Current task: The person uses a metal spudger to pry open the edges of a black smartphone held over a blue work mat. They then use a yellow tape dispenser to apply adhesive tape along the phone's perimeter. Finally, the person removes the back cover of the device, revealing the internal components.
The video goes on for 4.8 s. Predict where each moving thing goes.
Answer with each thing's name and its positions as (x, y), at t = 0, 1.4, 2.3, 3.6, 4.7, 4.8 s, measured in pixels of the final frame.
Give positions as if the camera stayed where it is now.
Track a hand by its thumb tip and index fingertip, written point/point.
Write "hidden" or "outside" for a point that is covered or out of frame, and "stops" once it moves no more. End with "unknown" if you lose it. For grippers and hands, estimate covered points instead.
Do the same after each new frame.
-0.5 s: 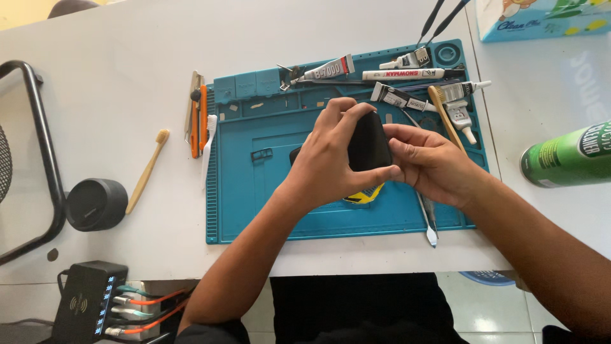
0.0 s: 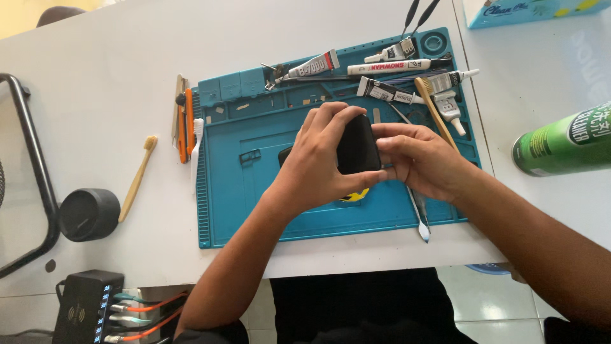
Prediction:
black smartphone body: (351, 150) (322, 155) (328, 151) (355, 140) (372, 129) (372, 129)
black phone back cover: hidden (317, 152) (319, 149) (327, 143) (263, 150) (260, 153)
left hand: (386, 178)/(363, 112) (330, 113)/(324, 85) (332, 120)/(322, 82) (333, 101)/(332, 73) (265, 115)/(227, 105) (259, 117)/(221, 102)
right hand: (382, 142)/(357, 131) (334, 153)/(327, 101) (339, 147)/(331, 99) (357, 135)/(359, 98) (389, 116)/(382, 85) (388, 116)/(383, 85)

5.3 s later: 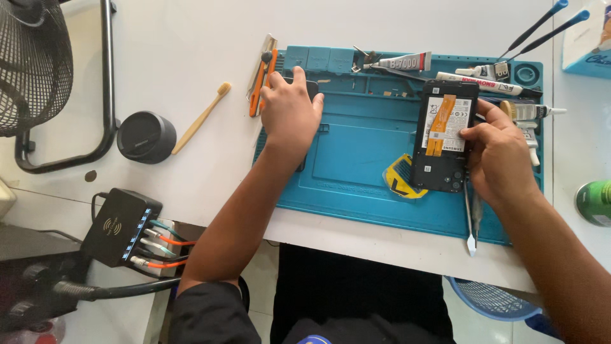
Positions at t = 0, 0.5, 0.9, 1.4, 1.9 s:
black smartphone body: (444, 136) (442, 137) (438, 138) (424, 151) (433, 128)
black phone back cover: (298, 127) (297, 125) (278, 131) (285, 131) (285, 131)
left hand: (322, 95)/(294, 70) (330, 97)/(294, 76) (326, 95)/(292, 76) (350, 105)/(331, 76) (400, 142)/(398, 107)
right hand: (468, 128)/(467, 101) (464, 131)/(462, 103) (457, 132)/(462, 105) (441, 151)/(450, 125) (442, 147)/(456, 128)

